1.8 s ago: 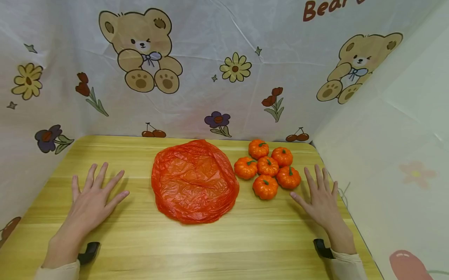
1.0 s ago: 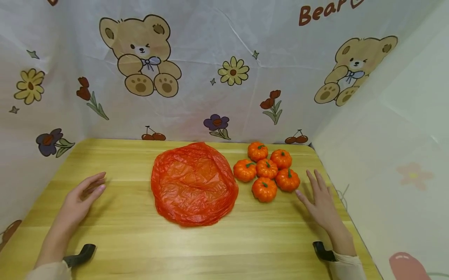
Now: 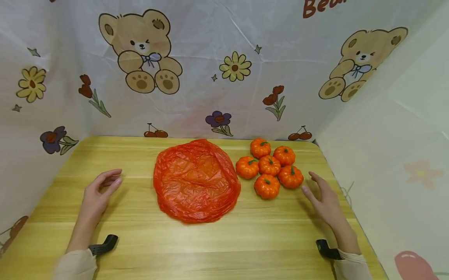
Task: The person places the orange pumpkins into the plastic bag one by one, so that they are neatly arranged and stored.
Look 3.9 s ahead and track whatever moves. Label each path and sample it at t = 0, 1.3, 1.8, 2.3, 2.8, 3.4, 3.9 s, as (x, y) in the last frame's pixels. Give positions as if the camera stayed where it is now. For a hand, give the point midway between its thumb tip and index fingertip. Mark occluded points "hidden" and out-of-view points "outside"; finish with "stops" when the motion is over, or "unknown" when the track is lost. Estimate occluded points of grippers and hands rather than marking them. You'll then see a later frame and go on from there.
small orange pumpkin: (290, 177) (290, 177) (290, 177) (290, 177) (291, 176) (297, 170) (296, 164)
left hand: (122, 176) (163, 174) stops
right hand: (310, 180) (308, 179) (313, 155) (298, 164) (292, 173) (299, 167) (301, 162)

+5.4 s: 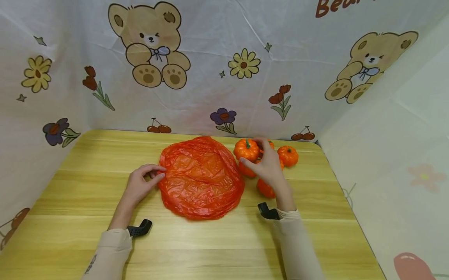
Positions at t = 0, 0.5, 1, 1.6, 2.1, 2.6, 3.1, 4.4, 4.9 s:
small orange pumpkin: (246, 151) (221, 151) (196, 153) (186, 161) (181, 168) (177, 174) stops
right hand: (250, 150) (223, 150) (197, 153) (188, 161) (182, 168) (178, 173) (177, 173) (210, 159) (233, 160)

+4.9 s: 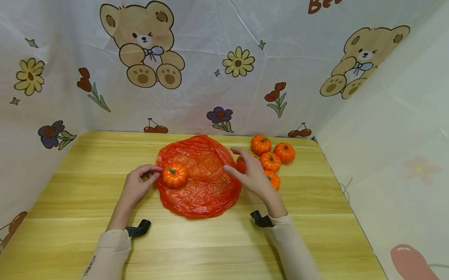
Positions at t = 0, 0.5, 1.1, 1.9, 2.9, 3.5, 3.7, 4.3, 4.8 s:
small orange pumpkin: (273, 181) (273, 181) (273, 181) (273, 181) (261, 188) (261, 181) (259, 179) (243, 166) (225, 155)
right hand: (230, 158) (253, 163) (287, 164) (280, 177) (262, 187) (263, 180) (261, 178) (245, 166) (226, 154)

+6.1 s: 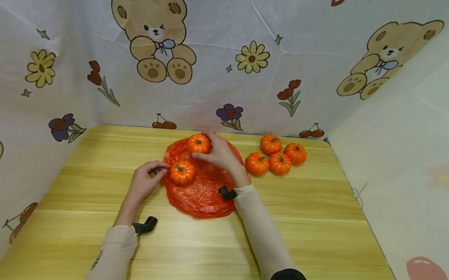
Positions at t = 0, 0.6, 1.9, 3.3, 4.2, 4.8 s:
small orange pumpkin: (199, 145) (194, 151) stops
right hand: (199, 144) (196, 149) (202, 143) (278, 140) (311, 151) (308, 150)

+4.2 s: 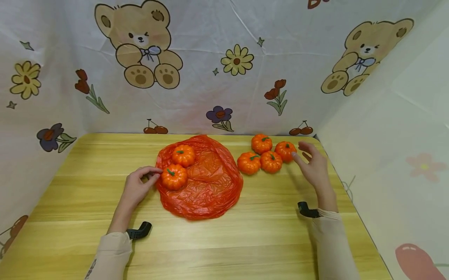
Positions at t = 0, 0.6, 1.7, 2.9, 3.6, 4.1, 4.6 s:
small orange pumpkin: (285, 151) (285, 151) (286, 150) (289, 144) (275, 138) (256, 138) (233, 139)
right hand: (299, 148) (297, 148) (290, 146) (294, 141) (278, 135) (258, 135) (235, 137)

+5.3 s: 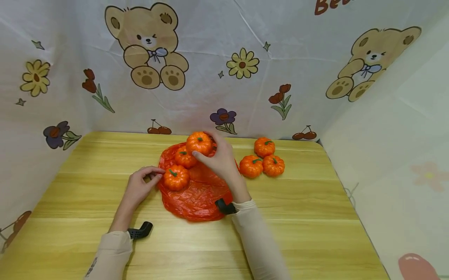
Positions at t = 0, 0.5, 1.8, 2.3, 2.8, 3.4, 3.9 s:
small orange pumpkin: (199, 144) (196, 148) (203, 168) (202, 173) stops
right hand: (201, 142) (197, 146) (203, 166) (202, 170) (202, 169) (205, 167) (225, 163)

